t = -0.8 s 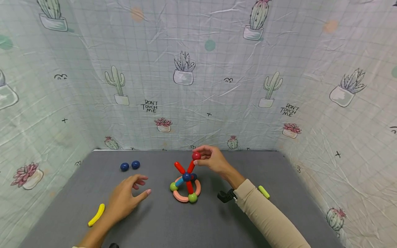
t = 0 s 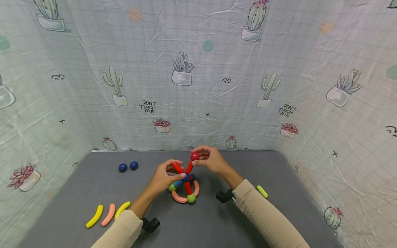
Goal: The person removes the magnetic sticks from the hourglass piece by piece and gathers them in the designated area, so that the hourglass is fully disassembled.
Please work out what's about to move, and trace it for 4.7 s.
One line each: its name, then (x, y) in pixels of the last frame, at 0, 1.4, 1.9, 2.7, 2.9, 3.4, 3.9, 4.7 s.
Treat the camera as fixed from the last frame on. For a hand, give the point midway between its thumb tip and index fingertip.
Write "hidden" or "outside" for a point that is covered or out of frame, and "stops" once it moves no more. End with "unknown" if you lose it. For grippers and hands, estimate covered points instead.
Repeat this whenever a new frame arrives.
red magnetic ball: (195, 157) (196, 157) (194, 158) (191, 158) (190, 158) (172, 149) (133, 156) (108, 170)
left hand: (183, 169) (186, 171) (186, 170) (190, 160) (189, 160) (172, 151) (133, 157) (106, 172)

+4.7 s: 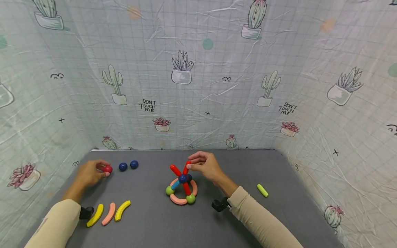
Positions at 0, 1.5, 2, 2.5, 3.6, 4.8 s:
red magnetic stick: (187, 168) (187, 168) (187, 167) (192, 164) (245, 181) hidden
left hand: (106, 171) (159, 167) (180, 176) stops
right hand: (186, 163) (183, 171) (183, 171) (188, 168) (244, 183) (229, 179)

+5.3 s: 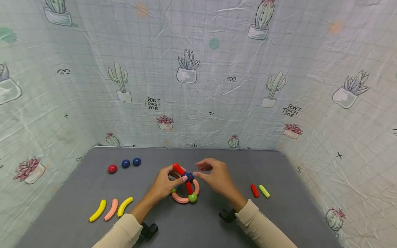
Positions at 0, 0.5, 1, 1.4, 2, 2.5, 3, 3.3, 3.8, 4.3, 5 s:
red magnetic stick: (179, 169) (178, 168) (187, 168) (196, 176) (205, 175) (238, 178) (269, 184) (270, 187) stops
right hand: (193, 171) (173, 168) (183, 167) (193, 177) (203, 177) (237, 180) (269, 187) (270, 190) (256, 178) (215, 175) (185, 179)

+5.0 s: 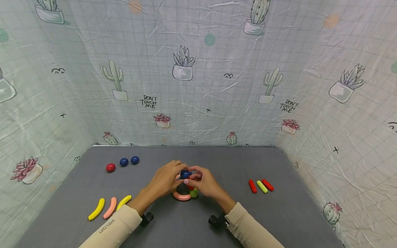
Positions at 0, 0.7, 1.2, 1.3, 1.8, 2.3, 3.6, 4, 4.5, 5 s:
dark blue magnetic ball: (184, 174) (184, 174) (182, 172) (181, 172) (181, 172) (180, 169) (137, 164) (139, 166) stops
left hand: (185, 177) (185, 176) (184, 175) (184, 174) (183, 174) (182, 170) (137, 165) (138, 167) (144, 164) (171, 176)

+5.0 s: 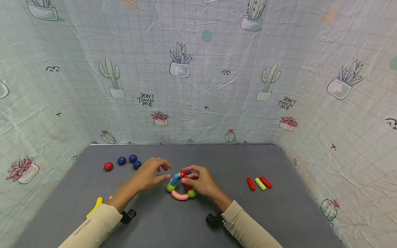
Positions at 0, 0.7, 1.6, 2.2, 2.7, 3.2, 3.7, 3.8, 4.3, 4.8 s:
red magnetic stick: (187, 183) (187, 182) (187, 182) (187, 184) (189, 184) (189, 180) (218, 172) (226, 170) (264, 171) (271, 179)
left hand: (169, 174) (175, 185) (173, 187) stops
right hand: (181, 176) (181, 178) (186, 184) (187, 189) (187, 189) (189, 185) (217, 175) (225, 173) (264, 174) (274, 182)

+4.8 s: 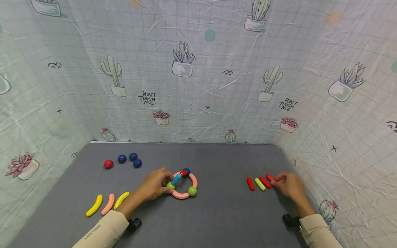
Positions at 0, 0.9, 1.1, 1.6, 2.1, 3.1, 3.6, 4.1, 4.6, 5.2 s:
red magnetic stick: (184, 173) (184, 173) (184, 173) (184, 173) (184, 168) (226, 169) (259, 186) (266, 195) stops
right hand: (274, 183) (207, 171) (192, 173) (180, 175) (181, 171) (224, 171) (256, 189) (264, 196) (233, 183) (180, 180)

